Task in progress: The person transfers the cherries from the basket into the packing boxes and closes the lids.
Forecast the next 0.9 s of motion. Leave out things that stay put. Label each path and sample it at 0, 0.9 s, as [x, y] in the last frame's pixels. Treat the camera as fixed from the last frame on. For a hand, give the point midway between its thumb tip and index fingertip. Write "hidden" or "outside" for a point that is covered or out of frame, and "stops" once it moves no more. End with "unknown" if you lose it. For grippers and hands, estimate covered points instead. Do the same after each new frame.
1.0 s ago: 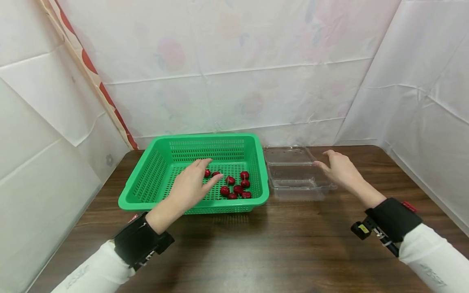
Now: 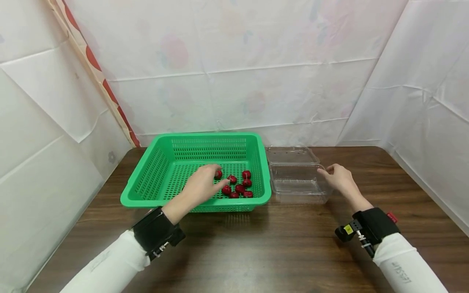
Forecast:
right hand: [318, 170] [323, 178]

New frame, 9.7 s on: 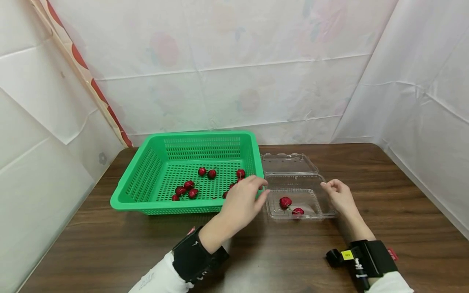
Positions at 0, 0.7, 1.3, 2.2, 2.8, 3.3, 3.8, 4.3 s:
pair of red cherries: hidden hidden hidden [220, 197] [227, 192] [243, 179] [266, 178] [287, 182]
left hand: [264, 190] [230, 193] [223, 199] [217, 194] [220, 188] [232, 183] [259, 189] [282, 197]

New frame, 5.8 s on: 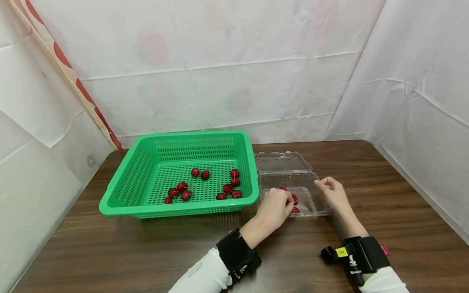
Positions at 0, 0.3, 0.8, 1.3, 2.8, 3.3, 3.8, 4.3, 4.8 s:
left hand: [287, 204] [285, 207] [287, 207] [289, 205] [236, 193] [231, 197] [228, 199] [226, 197] [221, 190]

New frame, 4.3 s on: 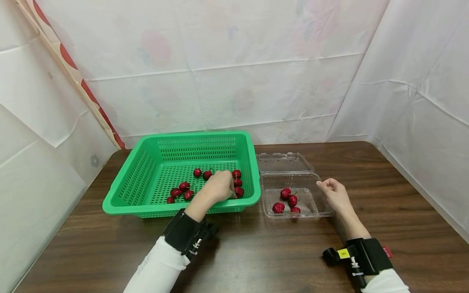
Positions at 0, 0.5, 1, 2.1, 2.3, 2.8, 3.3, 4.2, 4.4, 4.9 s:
pair of red cherries: [239, 192] [241, 188] [243, 181] [286, 187] [293, 190] [303, 195] [308, 202] [310, 208] stops
left hand: [227, 197] [223, 190] [226, 188] [269, 195] [277, 198] [289, 201] [293, 207] [295, 211] [295, 212] [299, 212]

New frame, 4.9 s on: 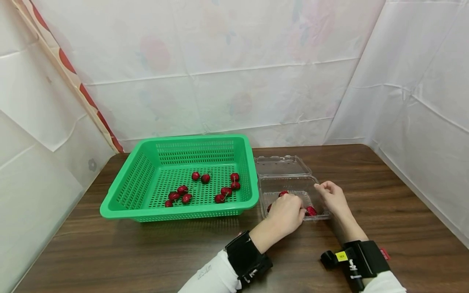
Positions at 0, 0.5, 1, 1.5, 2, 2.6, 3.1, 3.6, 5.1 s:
pair of red cherries: [224, 195] [224, 195] [224, 195] hidden hidden [230, 191] [229, 188] [229, 185] [245, 162]
left hand: [297, 214] [288, 201] [260, 182] [237, 179] [228, 193] [224, 192] [220, 190] [217, 184] [236, 172]

